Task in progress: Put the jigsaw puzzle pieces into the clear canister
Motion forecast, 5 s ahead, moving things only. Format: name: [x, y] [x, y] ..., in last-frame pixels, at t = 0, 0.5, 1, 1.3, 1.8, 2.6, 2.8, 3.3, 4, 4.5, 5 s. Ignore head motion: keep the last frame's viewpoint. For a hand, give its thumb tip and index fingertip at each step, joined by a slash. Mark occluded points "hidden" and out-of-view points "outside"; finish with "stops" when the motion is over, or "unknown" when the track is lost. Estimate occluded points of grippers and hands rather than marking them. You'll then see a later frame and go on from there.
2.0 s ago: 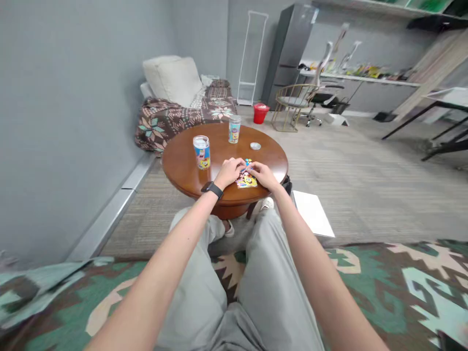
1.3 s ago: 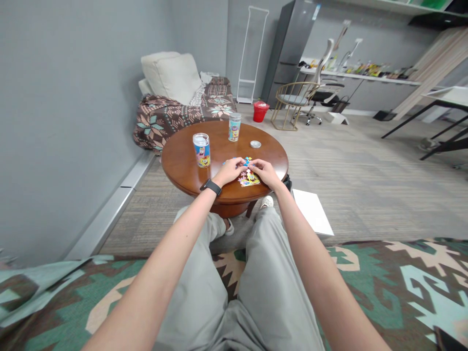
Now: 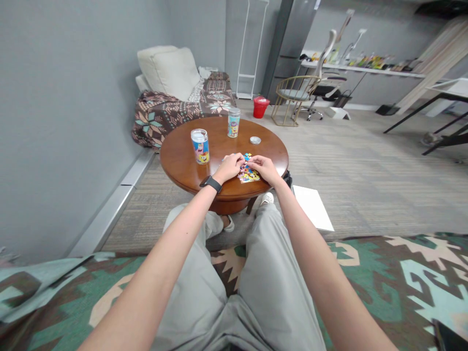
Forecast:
colorful jigsaw puzzle pieces: [248, 171] [247, 171] [247, 172] [246, 171] [246, 171] [242, 168] [241, 168] [239, 167] [238, 167] stops
left hand: [242, 161]/[244, 165] [240, 161]/[243, 164] [245, 161]/[245, 166] [243, 164]/[244, 169] [240, 162]/[242, 165] [228, 151]/[229, 153] [221, 146]/[224, 150] [222, 145]/[223, 151] [228, 177]/[231, 173] [240, 177]/[243, 169] [243, 179]/[247, 177]
right hand: [247, 165]/[248, 164] [247, 163]/[248, 164] [250, 161]/[251, 161] [247, 164]/[247, 163] [248, 163]/[249, 163] [258, 166]/[249, 161] [256, 167]/[248, 162] [255, 167]/[248, 164] [254, 169]/[244, 167] stops

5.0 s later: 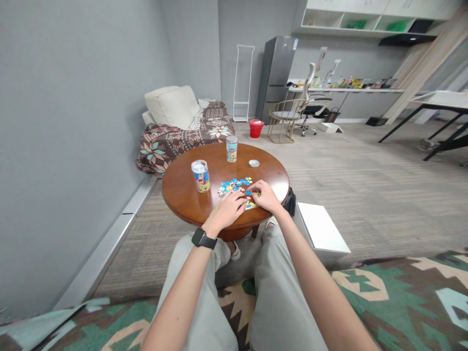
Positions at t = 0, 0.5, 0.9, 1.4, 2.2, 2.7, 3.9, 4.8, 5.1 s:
left hand: [245, 206]/[249, 203] [239, 203]/[243, 199] [239, 204]/[244, 203] [238, 203]/[241, 204] [243, 206]/[245, 202] [242, 205]/[242, 204] [235, 200]/[235, 199] stops
right hand: [252, 193]/[247, 192] [243, 200]/[242, 200] [241, 201]/[241, 201] [244, 200]/[244, 202] [241, 203]/[242, 200] [242, 202]/[245, 201] [251, 191]/[252, 191] [251, 186]/[250, 185] [263, 186]/[258, 184]

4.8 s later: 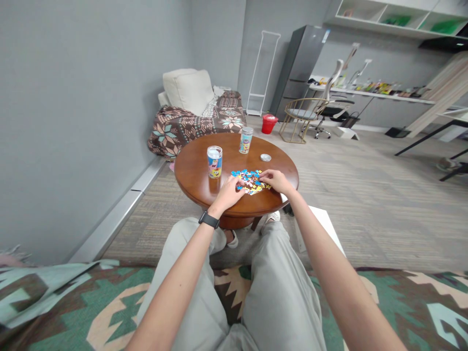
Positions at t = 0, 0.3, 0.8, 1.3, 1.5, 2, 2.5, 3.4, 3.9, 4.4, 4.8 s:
left hand: [242, 190]/[243, 187] [242, 190]/[242, 188] [242, 189]/[242, 188] [242, 189]/[242, 188] [242, 189]/[242, 188] [242, 189]/[243, 188] [247, 187]/[247, 185] [238, 191]/[243, 187] [240, 189]/[244, 187] [251, 199]/[251, 194] [250, 199]/[249, 198]
right hand: [260, 179]/[259, 178] [272, 181]/[266, 178] [273, 179]/[270, 176] [268, 183]/[263, 181] [264, 184]/[262, 184] [256, 185]/[259, 186] [250, 184]/[251, 184] [245, 193]/[244, 193] [259, 187]/[255, 187] [259, 197]/[260, 197] [256, 190]/[257, 190]

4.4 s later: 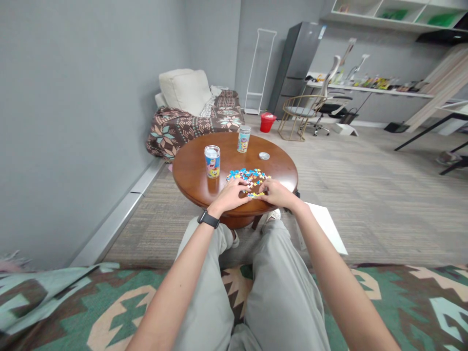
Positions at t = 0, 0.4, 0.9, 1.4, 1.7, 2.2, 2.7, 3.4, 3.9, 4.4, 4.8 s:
left hand: [251, 198]/[251, 193] [250, 198]/[249, 197] [247, 193]/[247, 194] [242, 188]/[245, 187] [241, 187]/[243, 186] [247, 190]/[242, 178] [251, 180]/[245, 167] [243, 177]/[242, 169] [234, 174]/[239, 171] [234, 174]/[236, 178] [231, 178]/[233, 180]
right hand: [258, 196]/[260, 195] [256, 189]/[256, 189] [251, 195]/[252, 195] [259, 190]/[257, 189] [259, 194]/[260, 193] [253, 178]/[254, 171] [257, 175]/[253, 170] [251, 178]/[249, 171] stops

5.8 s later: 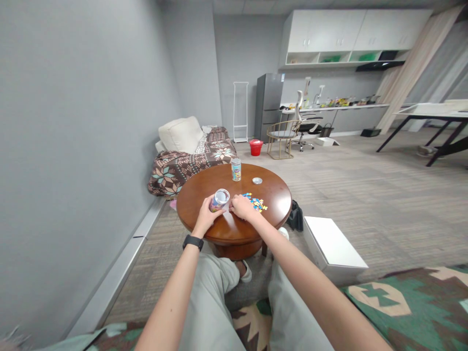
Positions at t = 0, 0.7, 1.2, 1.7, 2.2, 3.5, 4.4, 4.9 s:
colorful jigsaw puzzle pieces: [254, 204] [245, 212] [246, 208] [244, 211] [245, 210] stops
right hand: [230, 209]/[231, 210] [222, 186]/[216, 187] [243, 208]/[247, 205] [243, 202]/[241, 199] [241, 193]/[240, 194] [243, 216]/[244, 206] [239, 211]/[237, 206] [241, 209]/[237, 205]

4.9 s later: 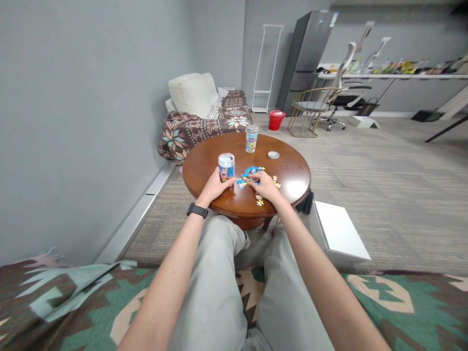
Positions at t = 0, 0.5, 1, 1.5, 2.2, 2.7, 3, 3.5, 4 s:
right hand: [250, 182]/[246, 177] [249, 185]/[247, 180] [247, 165]/[245, 163] [230, 161]/[227, 157] [238, 188]/[239, 181] [239, 185]/[238, 179] [239, 185]/[239, 184] [234, 158]/[229, 157] [245, 156]/[237, 152]

